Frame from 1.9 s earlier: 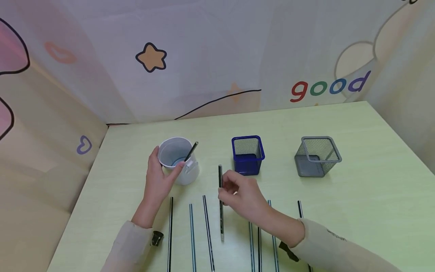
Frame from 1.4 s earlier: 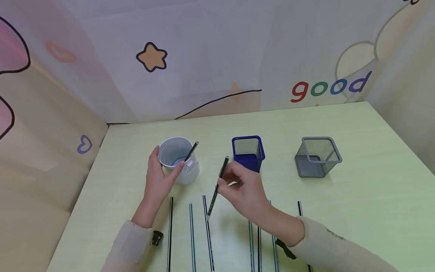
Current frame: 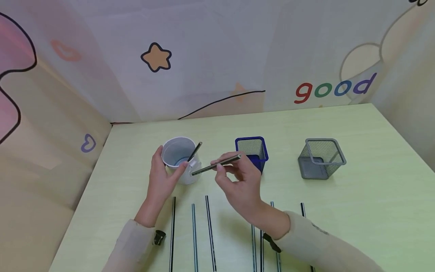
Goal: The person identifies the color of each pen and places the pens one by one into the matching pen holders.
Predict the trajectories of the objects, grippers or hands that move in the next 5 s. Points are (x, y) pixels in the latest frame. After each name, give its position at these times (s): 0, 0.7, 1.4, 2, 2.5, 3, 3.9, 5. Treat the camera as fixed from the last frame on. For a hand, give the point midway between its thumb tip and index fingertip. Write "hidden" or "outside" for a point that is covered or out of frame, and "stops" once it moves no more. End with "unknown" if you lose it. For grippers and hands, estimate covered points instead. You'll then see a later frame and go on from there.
black pencil: (216, 165) (213, 156) (211, 157) (203, 161) (197, 160) (192, 160) (185, 162) (186, 161)
right hand: (220, 162) (217, 155) (216, 155) (207, 160) (204, 160) (200, 160) (196, 161) (196, 168)

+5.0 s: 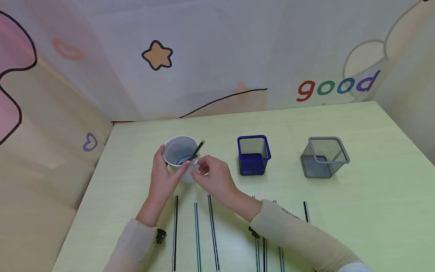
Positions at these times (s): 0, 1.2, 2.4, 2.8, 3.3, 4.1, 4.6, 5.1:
black pencil: (175, 234) (175, 234) (175, 234) (180, 234) (187, 234) (189, 234) (191, 232) (196, 230)
right hand: (198, 167) (188, 203) (183, 216) (186, 217) (189, 217) (190, 218) (191, 218) (195, 217)

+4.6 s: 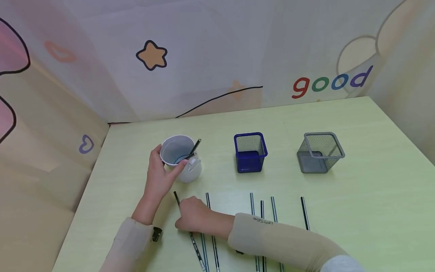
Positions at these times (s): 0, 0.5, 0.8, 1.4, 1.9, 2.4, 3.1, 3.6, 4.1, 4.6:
black pencil: (190, 230) (195, 228) (194, 225) (191, 214) (183, 206) (179, 186) (168, 168) (170, 165) (170, 164) (172, 162)
right hand: (190, 217) (194, 215) (194, 211) (193, 205) (185, 195) (181, 179) (176, 166) (175, 159) stops

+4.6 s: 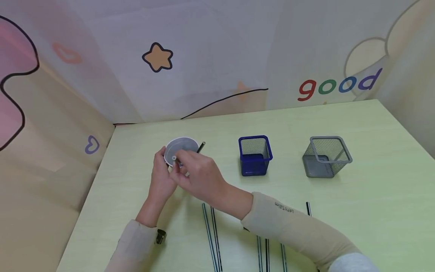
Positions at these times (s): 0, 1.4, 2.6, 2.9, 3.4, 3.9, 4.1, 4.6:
black pencil: (177, 164) (185, 163) (185, 162) (185, 163) (187, 164) (201, 161) stops
right hand: (182, 163) (187, 166) (187, 166) (189, 165) (192, 166) (198, 164) (202, 164) (209, 163)

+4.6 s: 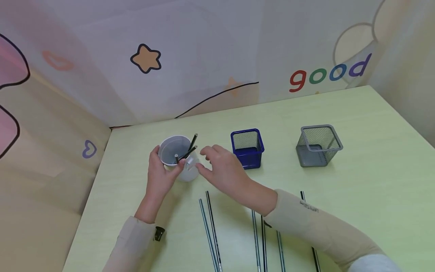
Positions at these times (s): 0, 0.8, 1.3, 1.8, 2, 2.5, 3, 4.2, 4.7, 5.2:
left hand: (178, 152) (177, 150) (181, 147) (189, 143) (195, 142) (208, 144) (217, 145) (232, 146) (234, 147) (238, 144)
right hand: (202, 159) (215, 158) (226, 155) (237, 155) (244, 155) (260, 156) (272, 161) (296, 171) (300, 183) (304, 200)

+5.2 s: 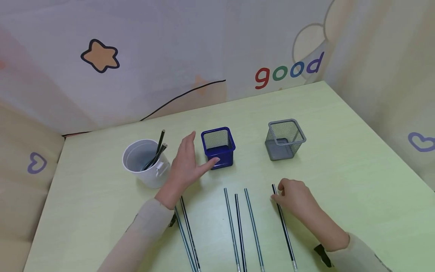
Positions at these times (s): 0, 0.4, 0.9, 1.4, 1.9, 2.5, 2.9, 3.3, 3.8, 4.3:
dark blue pencil: (284, 227) (284, 228) (287, 227) (289, 228) (290, 227) (290, 227) (288, 227) (286, 224) (286, 219) (281, 207)
right hand: (275, 192) (276, 196) (278, 197) (278, 200) (278, 200) (278, 200) (278, 200) (275, 197) (275, 192) (274, 181)

